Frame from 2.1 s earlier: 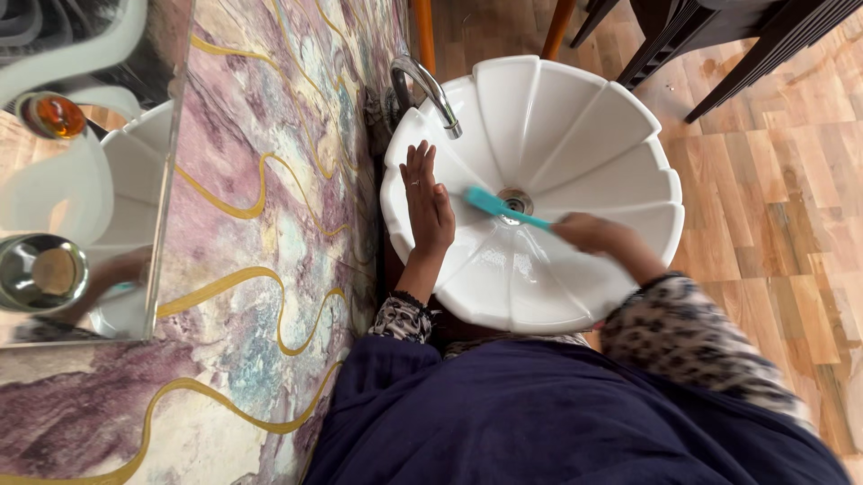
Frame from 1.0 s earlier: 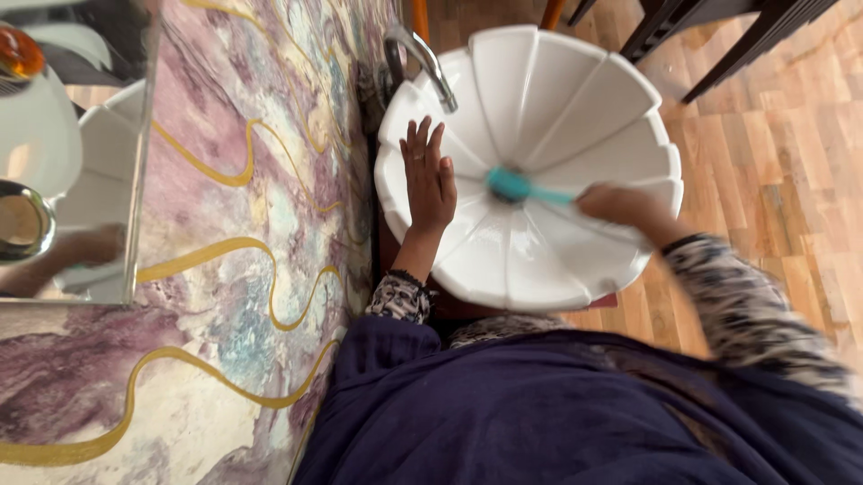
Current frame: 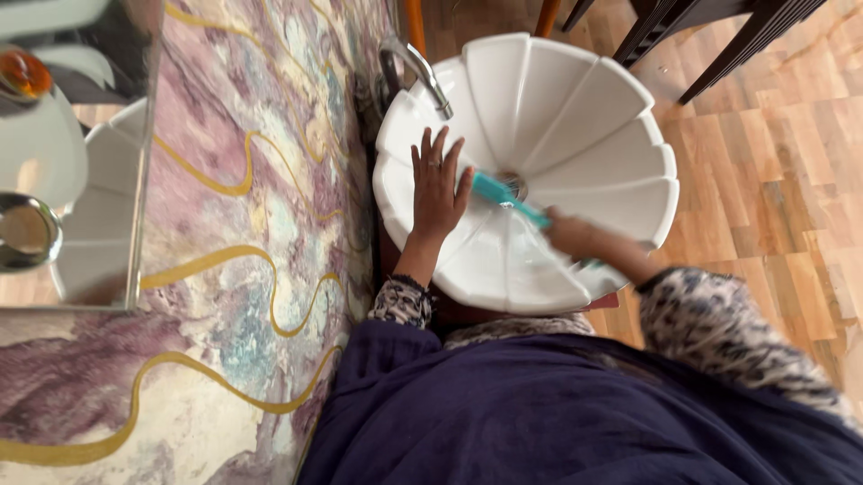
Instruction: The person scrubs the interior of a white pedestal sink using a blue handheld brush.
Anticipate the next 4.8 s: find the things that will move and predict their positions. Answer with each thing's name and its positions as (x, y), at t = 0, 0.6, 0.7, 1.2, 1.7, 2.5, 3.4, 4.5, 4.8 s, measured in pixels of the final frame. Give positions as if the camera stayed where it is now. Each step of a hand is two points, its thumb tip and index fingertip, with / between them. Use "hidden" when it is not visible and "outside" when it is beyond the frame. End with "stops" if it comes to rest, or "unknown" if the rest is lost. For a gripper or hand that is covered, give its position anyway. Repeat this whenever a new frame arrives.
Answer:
turquoise scrub brush: (526, 212) (551, 241) (557, 238) (544, 246) (532, 229) (536, 266) (520, 286) (527, 211) (531, 286)
left hand: (470, 167)/(462, 138) (469, 170)/(463, 143) (469, 170)/(462, 142) (469, 171)/(464, 144) (468, 171)/(466, 148) (473, 174)/(472, 155) (475, 176)/(472, 159) (479, 177)/(478, 164) (478, 178)/(478, 166)
right hand: (539, 232)/(538, 223) (534, 294)/(541, 250) (548, 273)/(557, 249) (514, 260)/(525, 256) (510, 246)/(523, 241) (519, 278)/(527, 279) (496, 302)/(507, 296) (512, 218)/(511, 218) (528, 287)/(520, 288)

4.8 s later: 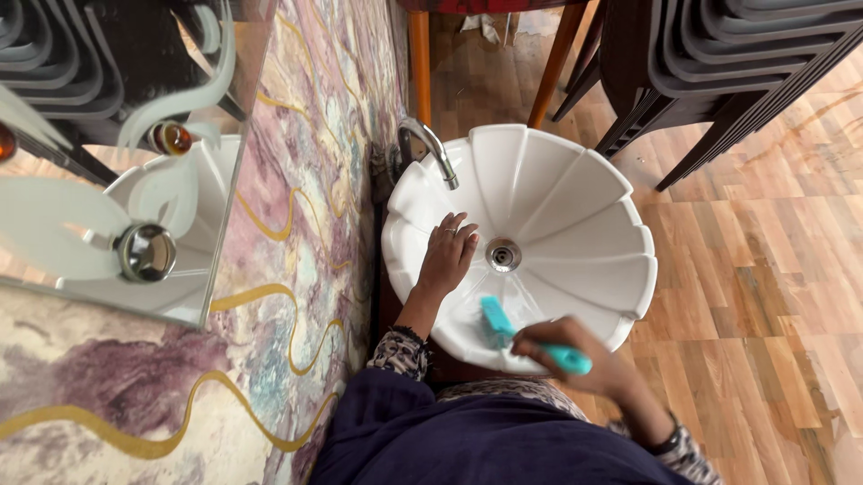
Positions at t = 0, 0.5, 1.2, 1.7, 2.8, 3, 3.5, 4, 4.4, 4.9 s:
turquoise scrub brush: (523, 339) (511, 329) (510, 294) (512, 305) (524, 357) (515, 299) (514, 293) (506, 291) (505, 306) (524, 299)
right hand: (521, 340)/(514, 341) (493, 352)/(501, 353) (481, 328)/(492, 323) (493, 322)/(498, 332) (504, 381)/(535, 381) (484, 328)/(507, 331) (488, 322)/(514, 318) (479, 321)/(504, 318) (476, 338)/(492, 335) (490, 339)/(509, 333)

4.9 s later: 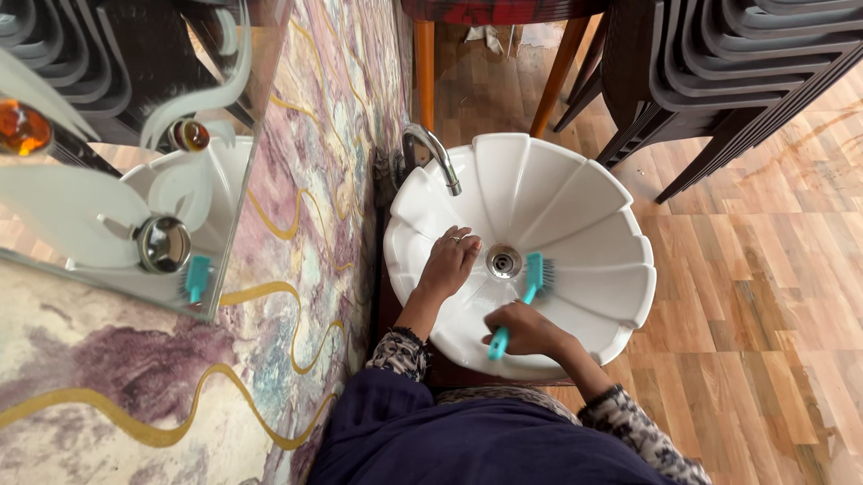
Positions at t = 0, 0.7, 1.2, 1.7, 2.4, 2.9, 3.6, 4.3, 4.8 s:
turquoise scrub brush: (519, 306) (514, 356) (510, 363) (508, 358) (508, 311) (522, 292) (524, 354) (516, 299) (512, 324)
right hand: (484, 345)/(503, 339) (512, 392)/(535, 376) (499, 416)/(514, 402) (506, 411)/(518, 388) (483, 360)/(502, 343) (499, 326)/(523, 320) (522, 381)/(540, 370) (488, 337)/(506, 328) (482, 357)/(504, 346)

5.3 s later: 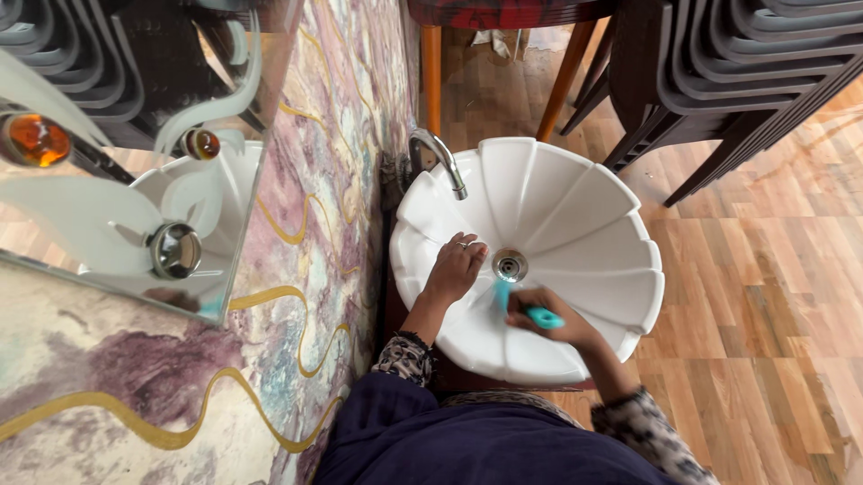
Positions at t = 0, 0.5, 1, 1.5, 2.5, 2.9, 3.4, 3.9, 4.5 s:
turquoise scrub brush: (520, 304) (499, 332) (496, 344) (499, 352) (529, 349) (519, 345) (521, 356) (500, 364) (542, 336)
right hand: (506, 321)/(521, 321) (479, 355)/(496, 355) (464, 367)/(479, 365) (466, 378)/(482, 376) (530, 374)/(538, 369) (511, 377)/(516, 368) (502, 401)/(509, 391) (482, 409)/(493, 394) (525, 378)/(537, 365)

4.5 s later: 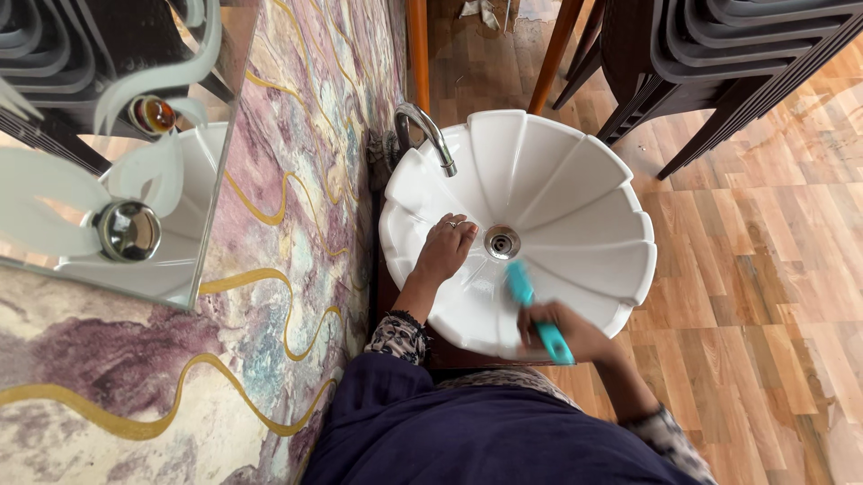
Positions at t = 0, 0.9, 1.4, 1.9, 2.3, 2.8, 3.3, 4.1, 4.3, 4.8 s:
turquoise scrub brush: (537, 313) (504, 332) (518, 323) (508, 330) (527, 329) (512, 334) (519, 325) (509, 347) (504, 307) (499, 301)
right hand: (520, 354)/(532, 341) (498, 376)/(515, 356) (510, 370)/(523, 350) (497, 387)/(500, 365) (528, 364)/(538, 351) (492, 373)/(478, 350) (499, 364)/(480, 342) (505, 401)/(517, 378) (487, 358)/(506, 336) (480, 352)/(497, 329)

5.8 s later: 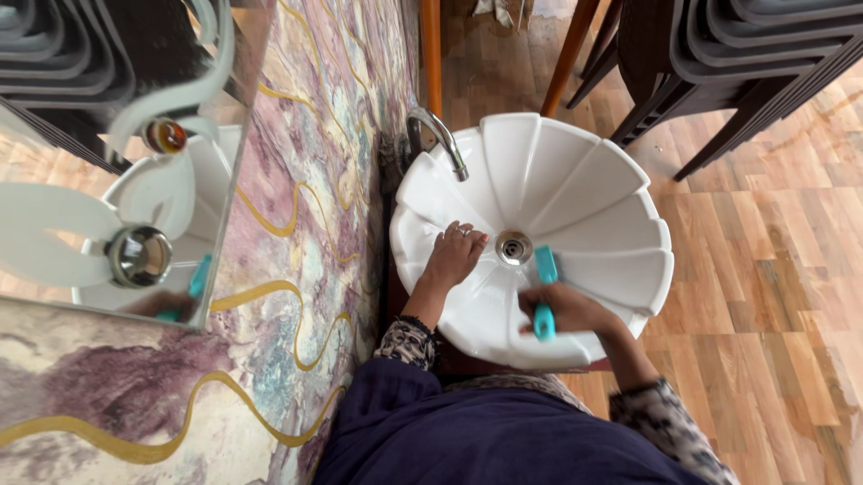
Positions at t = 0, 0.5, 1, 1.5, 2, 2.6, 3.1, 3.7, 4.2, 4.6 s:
turquoise scrub brush: (545, 291) (534, 296) (537, 281) (532, 295) (533, 298) (531, 290) (514, 316) (510, 345) (516, 347) (506, 325)
right hand: (516, 335)/(535, 318) (497, 344)/(514, 330) (504, 315)/(528, 309) (501, 347)/(513, 328) (509, 355)/(529, 329) (521, 341)/(542, 320) (508, 359)/(526, 344) (508, 406)/(523, 374) (523, 394)/(532, 367) (498, 371)/(511, 352)

